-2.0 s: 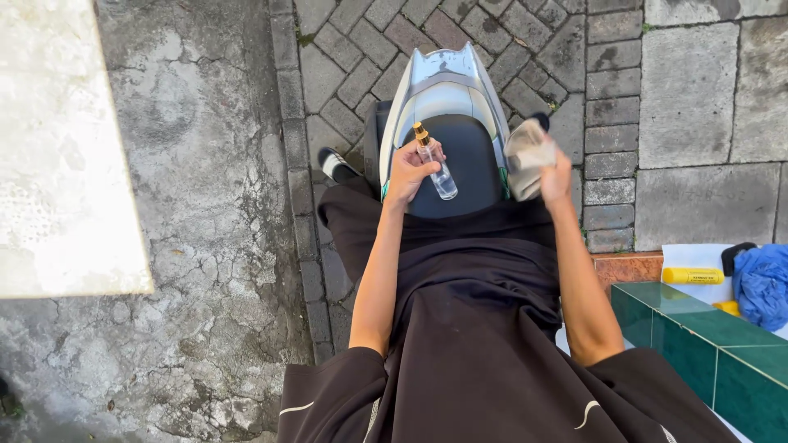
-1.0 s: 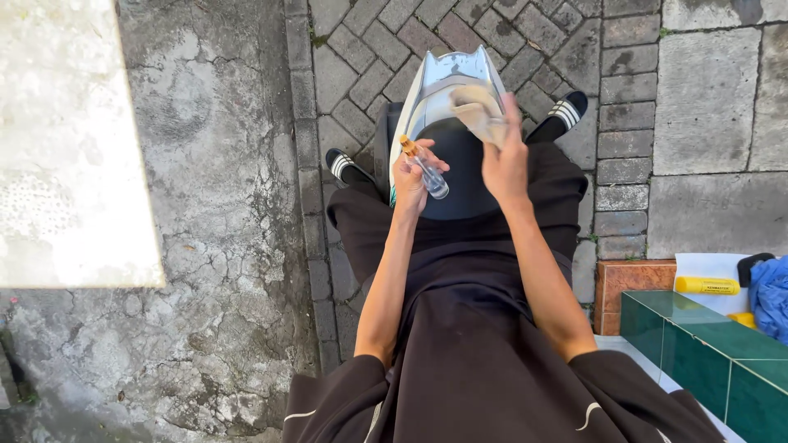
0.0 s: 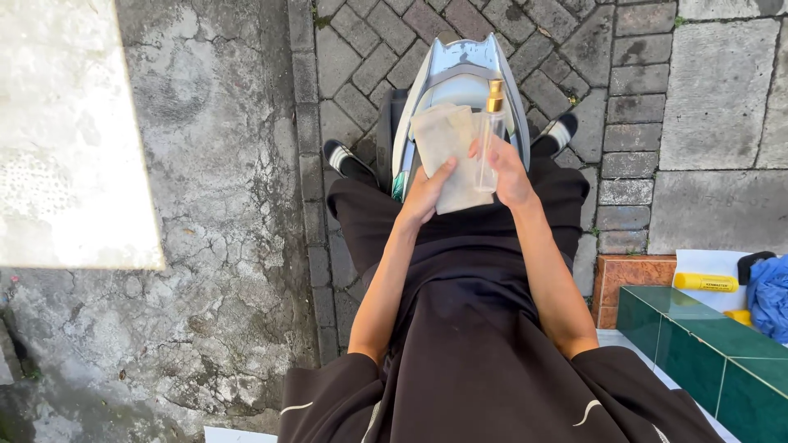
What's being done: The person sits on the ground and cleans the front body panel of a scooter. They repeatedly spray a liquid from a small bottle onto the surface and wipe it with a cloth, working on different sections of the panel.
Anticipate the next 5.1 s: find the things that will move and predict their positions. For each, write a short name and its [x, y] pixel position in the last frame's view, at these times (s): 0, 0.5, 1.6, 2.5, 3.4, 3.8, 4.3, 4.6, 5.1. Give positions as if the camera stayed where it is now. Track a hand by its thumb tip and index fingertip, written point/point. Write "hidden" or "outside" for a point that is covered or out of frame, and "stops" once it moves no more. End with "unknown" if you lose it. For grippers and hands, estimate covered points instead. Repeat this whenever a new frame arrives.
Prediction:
small clear spray bottle with gold nozzle: [490, 138] [496, 128] [502, 128] [499, 132] [485, 126] [487, 117] [481, 112] [491, 105] [504, 87]
folded beige cloth: [449, 154] [459, 40] [334, 77] [379, 147] [429, 60] [413, 95] [420, 38] [450, 35] [401, 88]
left hand: [451, 161]/[459, 155] [431, 76]/[447, 23] [354, 88]/[360, 81] [376, 159]/[374, 144] [421, 92]/[406, 57] [401, 123]/[397, 91] [416, 69]/[404, 36] [432, 75]/[421, 26] [393, 117]/[392, 90]
right hand: [492, 154]/[473, 157] [507, 138]/[487, 101] [523, 138]/[486, 96] [518, 136]/[485, 101] [489, 131]/[479, 98] [484, 108]/[476, 111] [466, 120]/[475, 113] [489, 100]/[491, 85] [512, 80]/[514, 52]

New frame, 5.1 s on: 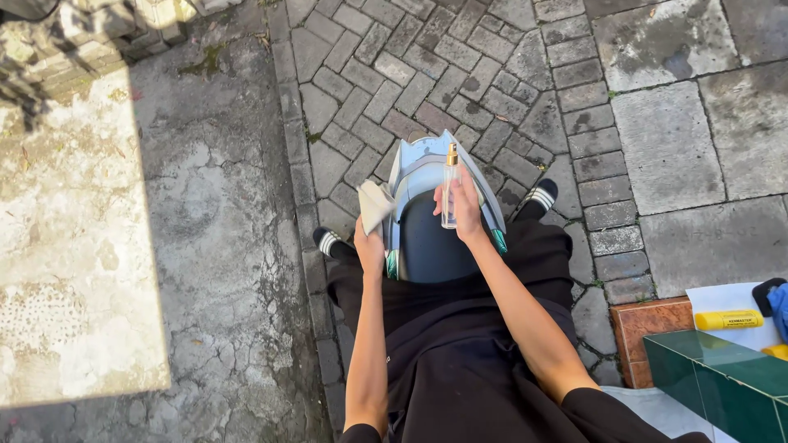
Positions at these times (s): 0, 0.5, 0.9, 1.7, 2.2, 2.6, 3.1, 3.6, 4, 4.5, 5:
small clear spray bottle with gold nozzle: [449, 187] [443, 186] [443, 186] [441, 195] [442, 195] [440, 198] [441, 204] stops
folded beige cloth: [373, 204] [408, 143] [396, 135] [383, 188] [362, 162] [393, 153] [380, 153] [380, 163] [391, 165] [334, 194] [369, 175]
left hand: [370, 227]/[366, 207] [401, 169]/[383, 138] [395, 154]/[385, 150] [385, 200]/[377, 198] [368, 180]/[356, 169] [393, 166]/[386, 169] [378, 167]/[381, 170] [384, 177]/[374, 169] [390, 180]/[383, 175] [341, 202]/[331, 187] [380, 189]/[372, 176]
right hand: [452, 181]/[450, 163] [452, 173]/[434, 172] [451, 175]/[433, 174] [443, 186]/[434, 179] [444, 186]/[434, 182] [443, 188]/[434, 182] [444, 193]/[434, 188] [447, 196]/[438, 188] [449, 196]/[441, 187] [448, 198]/[445, 188] [445, 196]/[443, 180]

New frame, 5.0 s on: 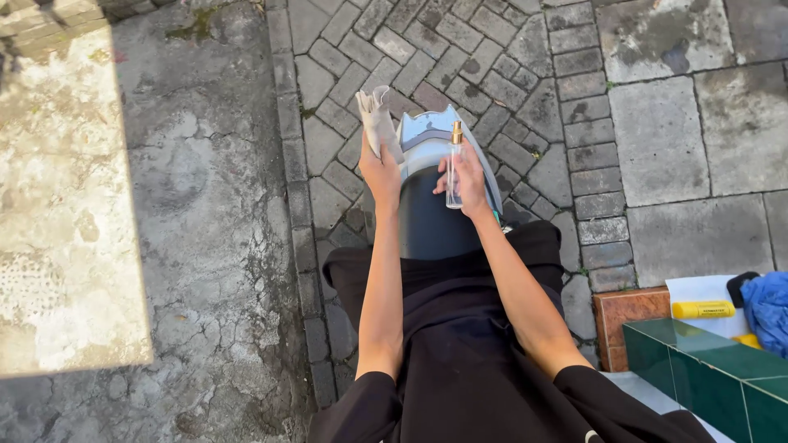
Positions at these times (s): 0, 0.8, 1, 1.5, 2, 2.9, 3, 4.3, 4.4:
small clear spray bottle with gold nozzle: [454, 166] [493, 156] [498, 152] [497, 158] [509, 149] [493, 157] [484, 165] [508, 181] [511, 188]
folded beige cloth: [378, 123] [415, 126] [414, 127] [417, 129] [415, 134] [375, 208] [374, 212] [366, 220] [368, 216]
left hand: [388, 139]/[381, 124] [402, 155]/[398, 122] [402, 156]/[398, 123] [403, 159]/[401, 126] [402, 161]/[401, 130] [379, 221]/[370, 208] [378, 222]/[367, 210] [371, 230]/[356, 219] [373, 226]/[358, 214]
right hand: [458, 154]/[456, 135] [519, 131]/[490, 96] [525, 131]/[496, 112] [534, 139]/[512, 95] [491, 153]/[505, 114] [489, 155]/[495, 128] [478, 163]/[482, 135] [499, 172]/[510, 145] [501, 182]/[513, 156]

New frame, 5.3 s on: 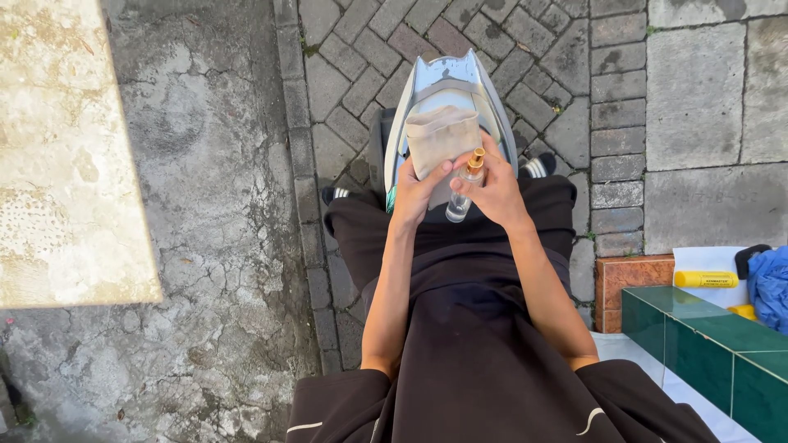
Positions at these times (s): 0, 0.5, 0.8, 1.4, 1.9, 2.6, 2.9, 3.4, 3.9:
small clear spray bottle with gold nozzle: [465, 187] [463, 160] [457, 175] [420, 167] [442, 153] [438, 160] [437, 164] [434, 169] [421, 139]
folded beige cloth: [441, 145] [455, 130] [465, 135] [555, 85] [506, 115] [437, 160] [429, 164] [428, 143] [519, 106]
left hand: [446, 163]/[446, 148] [480, 190]/[459, 154] [468, 187]/[459, 158] [424, 151]/[426, 154] [458, 155]/[431, 133] [411, 156]/[412, 110] [394, 152]/[417, 107] [378, 132]/[397, 110] [440, 143]/[409, 118]
right hand: [453, 184]/[457, 167] [463, 146]/[460, 126] [487, 139]/[475, 125] [539, 105]/[626, 78] [507, 121]/[501, 122] [430, 184]/[423, 146] [419, 186]/[410, 155] [437, 156]/[425, 140] [541, 111]/[521, 79]

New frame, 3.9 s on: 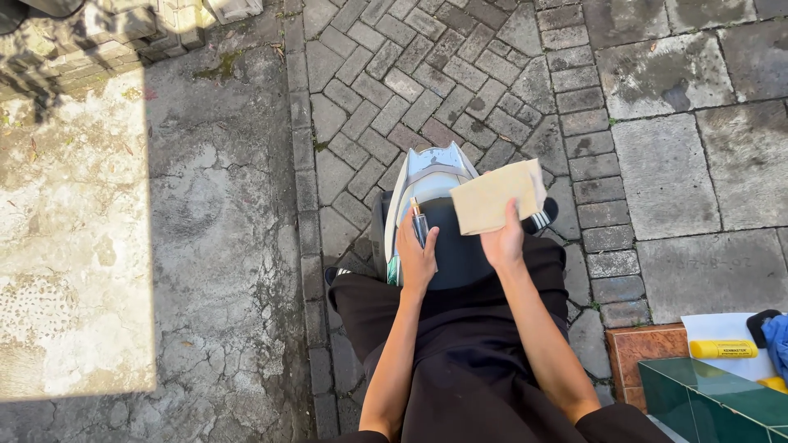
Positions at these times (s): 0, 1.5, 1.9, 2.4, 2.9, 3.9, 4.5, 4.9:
small clear spray bottle with gold nozzle: [420, 228] [450, 246] [450, 250] [448, 246] [441, 248] [418, 258] [308, 168] [308, 168]
folded beige cloth: [497, 197] [471, 173] [466, 196] [489, 228] [449, 233] [453, 232] [467, 239] [486, 207]
left hand: [436, 228]/[409, 209] [437, 240]/[443, 221] [439, 249]/[440, 229] [450, 235]/[438, 227] [456, 257]/[426, 215] [454, 240]/[415, 211] [448, 233]/[414, 210] [434, 227]/[409, 212]
right hand: [515, 198]/[496, 178] [467, 188]/[484, 159] [459, 218]/[444, 186] [500, 219]/[490, 215] [452, 239]/[442, 235] [471, 228]/[455, 219] [475, 228]/[465, 225] [492, 205]/[490, 198]

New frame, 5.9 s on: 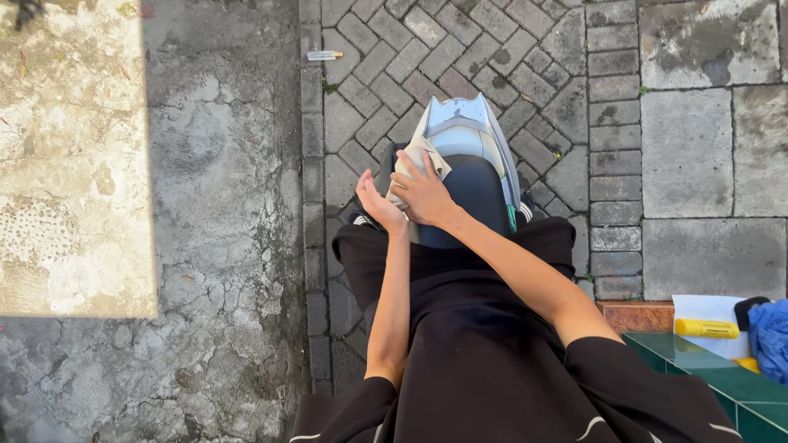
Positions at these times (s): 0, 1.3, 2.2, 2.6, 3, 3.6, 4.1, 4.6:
folded beige cloth: [417, 169] [486, 55] [526, 114] [513, 151] [518, 163] [496, 191] [478, 192] [465, 198]
left hand: [364, 184]/[365, 171] [437, 140]/[416, 140] [432, 135]/[414, 139] [427, 134]/[409, 132] [430, 146]/[415, 143] [412, 189]/[402, 181] [396, 190]/[388, 179] [402, 187]/[392, 170]
right hand: [407, 206]/[395, 188] [487, 66]/[500, 61] [538, 99]/[529, 115] [506, 155]/[513, 152] [516, 163]/[520, 174] [495, 195]/[498, 197] [477, 197]/[480, 201] [461, 205]/[478, 196]

